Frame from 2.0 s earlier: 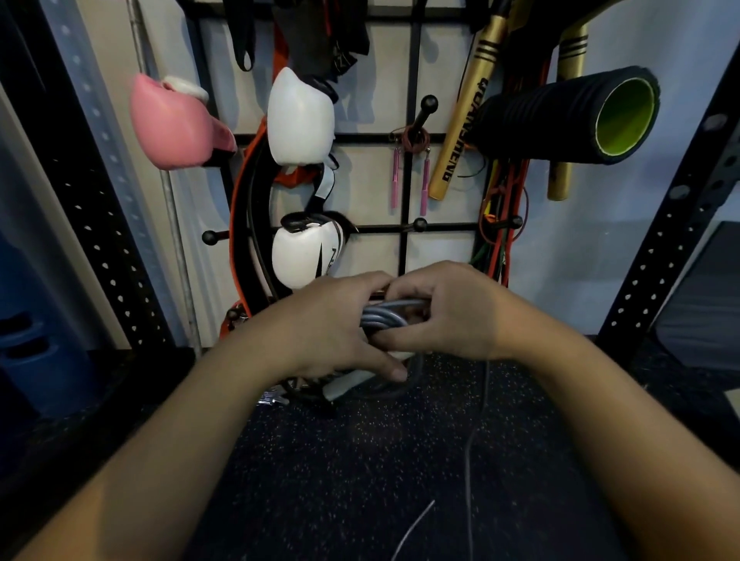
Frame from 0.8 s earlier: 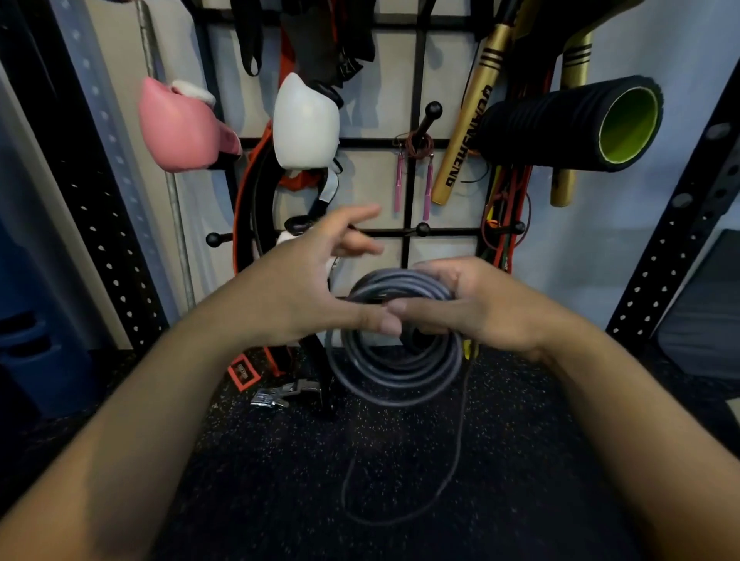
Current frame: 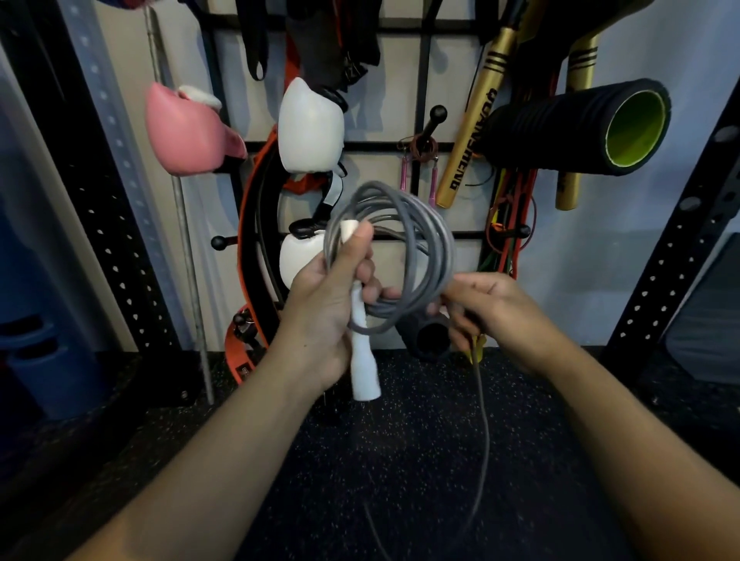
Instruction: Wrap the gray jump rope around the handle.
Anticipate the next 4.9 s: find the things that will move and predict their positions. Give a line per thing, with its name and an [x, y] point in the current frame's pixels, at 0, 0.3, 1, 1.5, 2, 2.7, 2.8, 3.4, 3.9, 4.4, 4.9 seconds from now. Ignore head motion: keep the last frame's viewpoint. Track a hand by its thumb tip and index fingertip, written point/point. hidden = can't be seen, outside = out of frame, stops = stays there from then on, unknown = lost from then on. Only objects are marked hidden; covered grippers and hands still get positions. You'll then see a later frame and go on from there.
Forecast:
gray jump rope with white handle: [387, 264] [350, 254] [379, 320] [389, 348] [382, 283] [406, 318] [393, 352] [393, 324] [399, 296] [354, 274] [373, 266]
left hand: [375, 229]/[372, 257] [341, 242]/[360, 275] [387, 337]/[399, 266] [423, 364]/[413, 322] [377, 242]/[378, 249] [398, 308]/[366, 191] [409, 370]/[411, 259] [411, 298]/[413, 285] [380, 238]/[376, 268] [311, 247]/[348, 285] [360, 253]/[367, 277]
right hand: [441, 269]/[428, 312] [365, 294]/[357, 296] [409, 316]/[416, 318] [396, 311]/[419, 281] [450, 218]/[405, 293] [396, 306]/[387, 299] [383, 325]/[374, 322] [414, 258]/[421, 282] [441, 270]/[427, 307] [393, 281]/[358, 294] [393, 282]/[388, 295]

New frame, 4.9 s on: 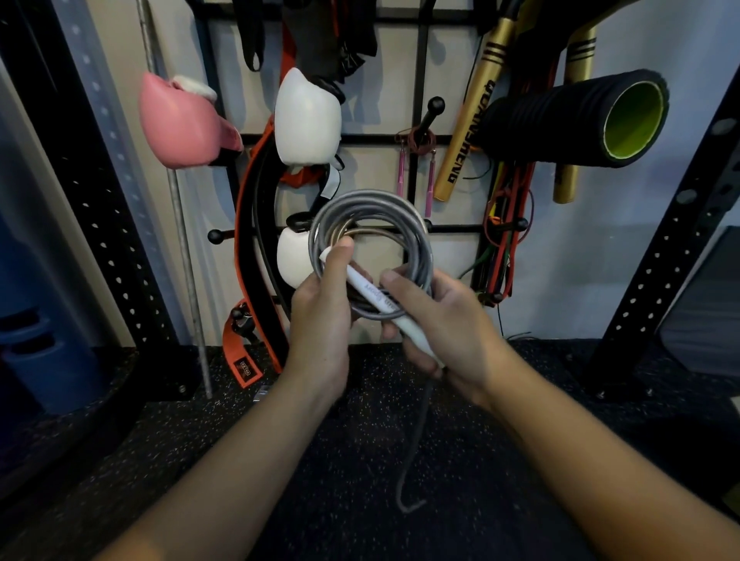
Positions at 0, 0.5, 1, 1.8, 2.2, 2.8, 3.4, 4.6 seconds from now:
gray jump rope with white handle: [371, 257] [387, 340] [390, 345] [395, 306] [386, 368] [378, 268] [390, 251] [391, 356]
left hand: [358, 244]/[365, 269] [419, 391]/[437, 266] [423, 340]/[416, 312] [394, 263]/[328, 185] [399, 365]/[406, 330] [380, 243]/[370, 262] [400, 251]/[386, 263] [417, 351]/[425, 307]
right hand: [392, 273]/[386, 287] [397, 350]/[403, 348] [440, 224]/[422, 290] [400, 293]/[407, 305] [381, 337]/[382, 318] [425, 264]/[394, 273] [408, 273]/[399, 285] [446, 230]/[426, 283]

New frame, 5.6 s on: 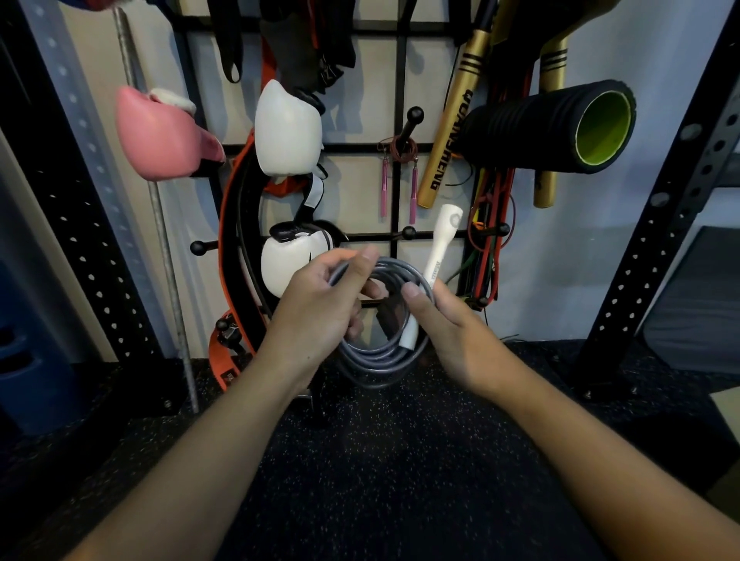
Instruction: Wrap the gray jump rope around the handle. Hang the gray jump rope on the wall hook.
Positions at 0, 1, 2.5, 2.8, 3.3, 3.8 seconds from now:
gray jump rope with white handle: [384, 319] [416, 243] [402, 244] stops
left hand: [374, 249]/[379, 258] [387, 199]/[394, 210] [389, 225]/[392, 226] [388, 230]/[388, 226] [390, 241]/[387, 234] [388, 242]/[384, 232]
right hand: [406, 282]/[389, 293] [448, 211]/[429, 233] [413, 232]/[408, 239] [409, 235]/[406, 245] [411, 246]/[422, 264] [410, 241]/[434, 248]

